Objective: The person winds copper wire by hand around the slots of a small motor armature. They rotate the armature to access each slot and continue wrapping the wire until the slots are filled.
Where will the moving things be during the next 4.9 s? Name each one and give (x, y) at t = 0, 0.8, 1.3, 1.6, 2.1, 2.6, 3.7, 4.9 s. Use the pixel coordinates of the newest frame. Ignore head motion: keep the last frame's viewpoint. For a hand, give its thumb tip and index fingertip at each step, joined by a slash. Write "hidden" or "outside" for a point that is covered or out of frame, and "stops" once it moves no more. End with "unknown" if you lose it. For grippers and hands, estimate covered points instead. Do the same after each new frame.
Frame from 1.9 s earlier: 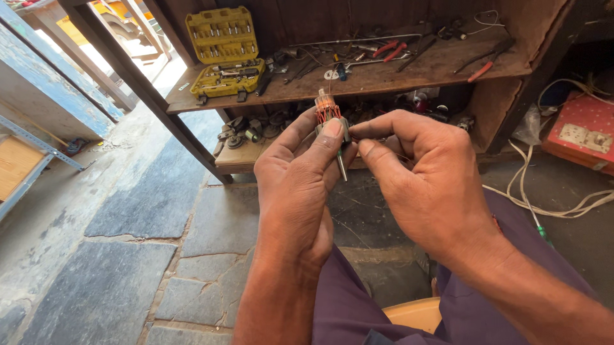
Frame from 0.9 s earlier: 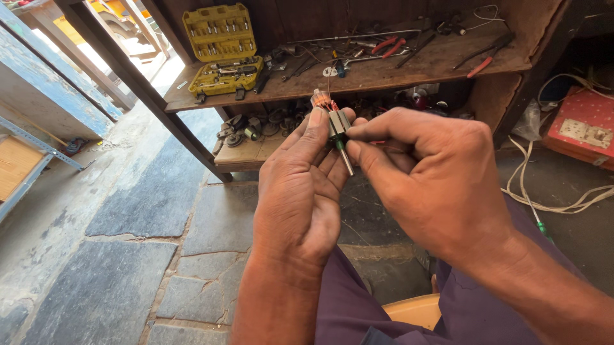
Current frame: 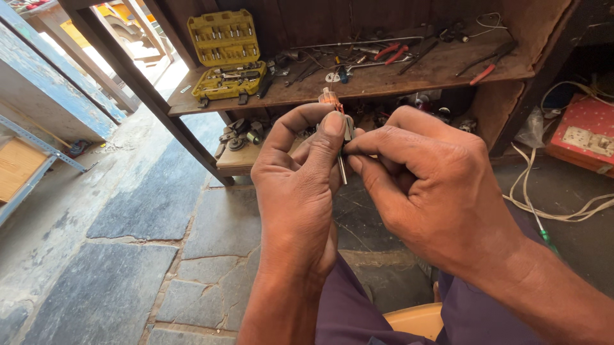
small motor armature: (337, 127) (346, 129) (351, 134) (350, 138) (359, 143) (366, 143) (378, 127) (380, 117)
left hand: (333, 120)/(331, 108) (350, 157)/(350, 106) (369, 152)/(358, 107) (364, 146)/(357, 110) (368, 144)/(365, 118) (376, 149)/(371, 119) (384, 137)/(363, 110) (371, 130)/(374, 86)
right hand: (357, 163)/(351, 151) (369, 145)/(361, 128) (374, 138)/(371, 123) (374, 141)/(369, 130) (380, 130)/(372, 119) (392, 115)/(389, 111) (399, 88)/(397, 84) (406, 71)/(413, 67)

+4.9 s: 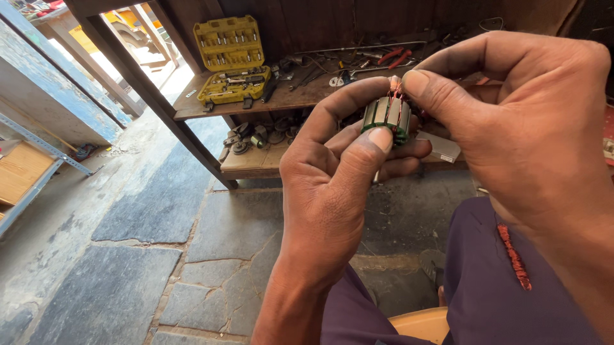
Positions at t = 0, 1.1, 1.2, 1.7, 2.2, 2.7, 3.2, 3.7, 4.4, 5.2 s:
small motor armature: (387, 117) (381, 123) (382, 125) (376, 124) (376, 124) (383, 125) (372, 114) (346, 108) (343, 107) (365, 112)
stick-shaped bundle of copper wire: (514, 257) (471, 256) (472, 242) (405, 264) (474, 233) (421, 267) (428, 236) (444, 273) (417, 250) (426, 235)
left hand: (378, 130)/(381, 86) (394, 143)/(358, 86) (405, 148)/(365, 83) (410, 153)/(367, 70) (407, 150)/(364, 73) (398, 148)/(374, 75) (389, 134)/(357, 70) (353, 122)/(337, 78) (333, 120)/(312, 78) (366, 124)/(347, 70)
right hand: (414, 70)/(421, 67) (422, 83)/(417, 75) (423, 86)/(418, 76) (418, 77)/(416, 67) (409, 71)/(419, 69) (417, 60)/(421, 58) (411, 81)/(402, 71) (389, 122)/(381, 113) (373, 148)/(373, 130) (396, 95)/(394, 89)

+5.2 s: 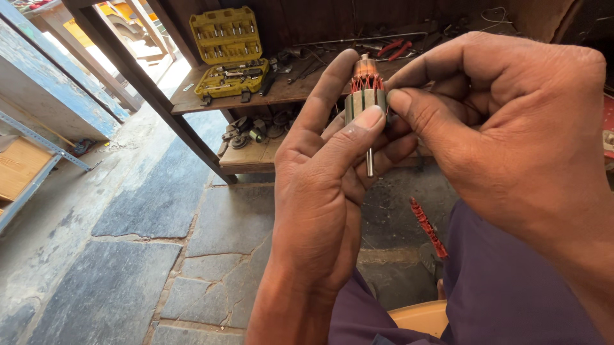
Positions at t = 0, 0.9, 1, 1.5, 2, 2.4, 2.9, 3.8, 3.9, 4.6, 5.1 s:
small motor armature: (366, 103) (365, 136) (364, 138) (360, 151) (355, 157) (349, 151) (354, 151) (357, 146) (358, 145) (345, 135) (328, 131)
stick-shaped bundle of copper wire: (428, 228) (420, 231) (428, 238) (436, 235) (448, 244) (427, 231) (455, 241) (450, 232) (439, 229) (438, 245) (438, 257)
left hand: (368, 116)/(348, 61) (338, 137)/(370, 79) (337, 136)/(372, 80) (368, 117)/(383, 101) (340, 120)/(377, 151) (328, 105)/(370, 138) (329, 101)/(373, 140) (333, 98)/(378, 128) (330, 97)/(377, 132) (308, 98)/(361, 106) (281, 105)/(342, 105)
right hand: (398, 86)/(396, 79) (404, 79)/(405, 76) (404, 78)/(405, 77) (398, 97)/(399, 96) (392, 114)/(381, 107) (386, 123)/(371, 118) (392, 130)/(378, 112) (389, 127)/(384, 113) (380, 137)/(376, 119) (366, 158)/(365, 138) (365, 169)/(357, 151)

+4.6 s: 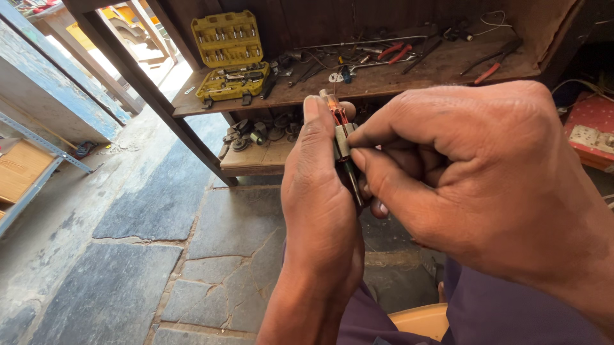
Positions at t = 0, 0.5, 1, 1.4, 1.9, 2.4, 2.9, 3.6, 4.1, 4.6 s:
small motor armature: (343, 140) (327, 136) (347, 135) (358, 137) (376, 143) (357, 144) (336, 145) (317, 144) (326, 138) (337, 135)
stick-shaped bundle of copper wire: (437, 249) (437, 261) (428, 236) (472, 236) (471, 222) (446, 212) (436, 207) (423, 199) (439, 189) hidden
left hand: (307, 103)/(359, 111) (280, 110)/(341, 110) (307, 95)/(373, 105) (320, 93)/(381, 133) (343, 98)/(397, 116) (310, 112)/(378, 131) (289, 123)/(345, 113) (273, 124)/(326, 109) (284, 116)/(342, 100) (286, 104)/(354, 97)
right hand: (365, 163)/(363, 143) (364, 173)/(355, 156) (372, 125)/(373, 118) (379, 105)/(380, 101) (398, 80)/(402, 78) (383, 112)/(368, 100) (368, 148)/(356, 127) (360, 193)/(353, 178) (377, 177)/(365, 160) (375, 133)/(376, 120)

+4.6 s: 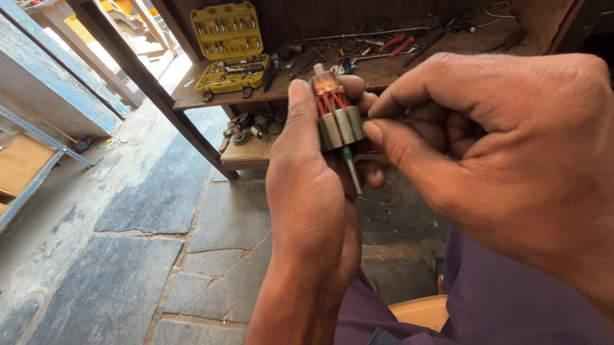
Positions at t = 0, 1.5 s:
small motor armature: (339, 126) (342, 144)
left hand: (287, 94)/(356, 87) (290, 93)/(356, 125)

